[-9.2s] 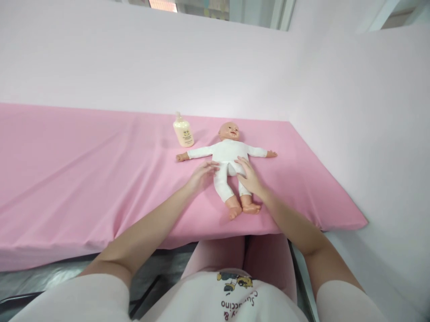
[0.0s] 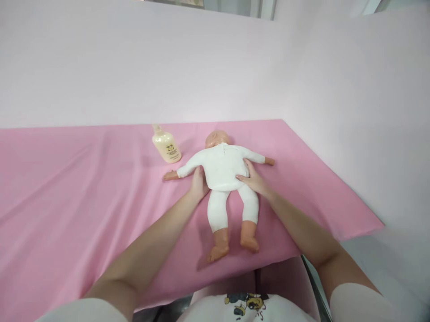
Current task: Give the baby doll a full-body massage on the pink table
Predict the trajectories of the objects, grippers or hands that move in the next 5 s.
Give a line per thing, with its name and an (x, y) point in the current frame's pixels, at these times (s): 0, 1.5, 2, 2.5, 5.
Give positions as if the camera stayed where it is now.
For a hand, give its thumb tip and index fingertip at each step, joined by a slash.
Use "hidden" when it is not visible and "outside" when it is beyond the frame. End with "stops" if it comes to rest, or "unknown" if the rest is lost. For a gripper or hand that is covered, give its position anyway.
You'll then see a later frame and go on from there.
left hand: (210, 162)/(215, 158) (215, 171)/(210, 164) (208, 162)/(212, 158) (208, 166)/(212, 162) (209, 164)/(204, 150)
right hand: (236, 176)/(242, 156) (214, 169)/(213, 154) (212, 172)/(211, 159) unknown

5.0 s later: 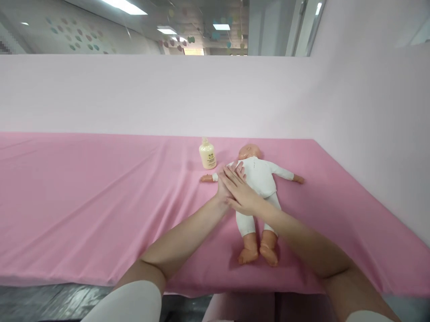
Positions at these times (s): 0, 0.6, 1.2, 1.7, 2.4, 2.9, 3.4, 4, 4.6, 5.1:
left hand: (242, 171)/(239, 159) (252, 183)/(253, 171) (251, 180)/(249, 170) (245, 178)/(247, 171) (251, 179)/(249, 168) (247, 177)/(246, 168) (245, 176)/(247, 166) (248, 180)/(249, 170) stops
right hand: (219, 198)/(216, 172) (249, 174)/(249, 164) (250, 180)/(259, 170) (254, 173)/(260, 162) (250, 180)/(246, 167) (248, 184)/(242, 180) (246, 187)/(245, 193) (251, 181)/(256, 195) (255, 172)/(258, 162) (250, 181)/(246, 170)

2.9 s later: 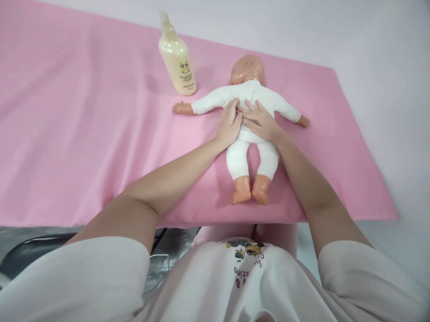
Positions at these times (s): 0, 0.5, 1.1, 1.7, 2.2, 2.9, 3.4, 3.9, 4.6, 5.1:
left hand: (241, 112)/(239, 100) (238, 111)/(241, 95) (241, 117)/(243, 103) (241, 117)/(244, 102) (239, 113)/(242, 102) (240, 114)/(242, 102) (241, 114)/(243, 101) (239, 115)/(231, 91) (233, 106)/(232, 94) (243, 116)/(242, 101)
right hand: (240, 122)/(232, 116) (240, 125)/(237, 134) (250, 117)/(253, 137) (252, 106)/(257, 91) (243, 119)/(238, 102) (254, 100)/(250, 116) (249, 110)/(251, 93) (249, 111)/(264, 97) (235, 124)/(227, 123) (250, 107)/(264, 125)

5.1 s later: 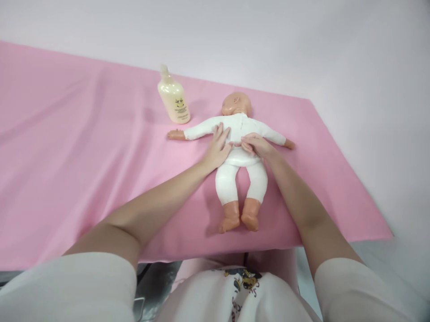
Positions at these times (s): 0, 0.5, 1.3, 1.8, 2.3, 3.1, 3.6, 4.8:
left hand: (233, 143)/(232, 129) (231, 144)/(236, 143) (239, 157)/(242, 153) (238, 153)/(239, 153) (235, 145)/(234, 141) (232, 144)/(235, 133) (230, 142)/(235, 135) (229, 141)/(234, 132)
right hand: (237, 137)/(251, 151) (240, 131)/(240, 140) unknown

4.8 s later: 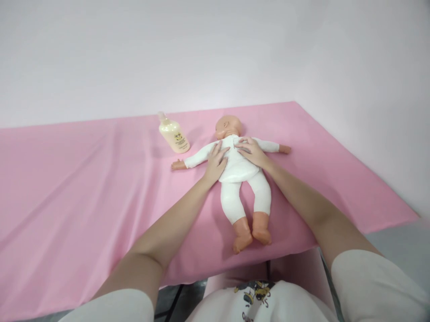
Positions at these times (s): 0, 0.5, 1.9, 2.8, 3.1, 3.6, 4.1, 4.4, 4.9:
left hand: (226, 157)/(229, 148) (227, 155)/(227, 146) (228, 158)/(229, 158) (228, 158)/(225, 145) (236, 166)/(235, 157) (235, 163)/(235, 163) (233, 160)/(232, 160) (232, 160)/(232, 155) (231, 157)/(233, 151)

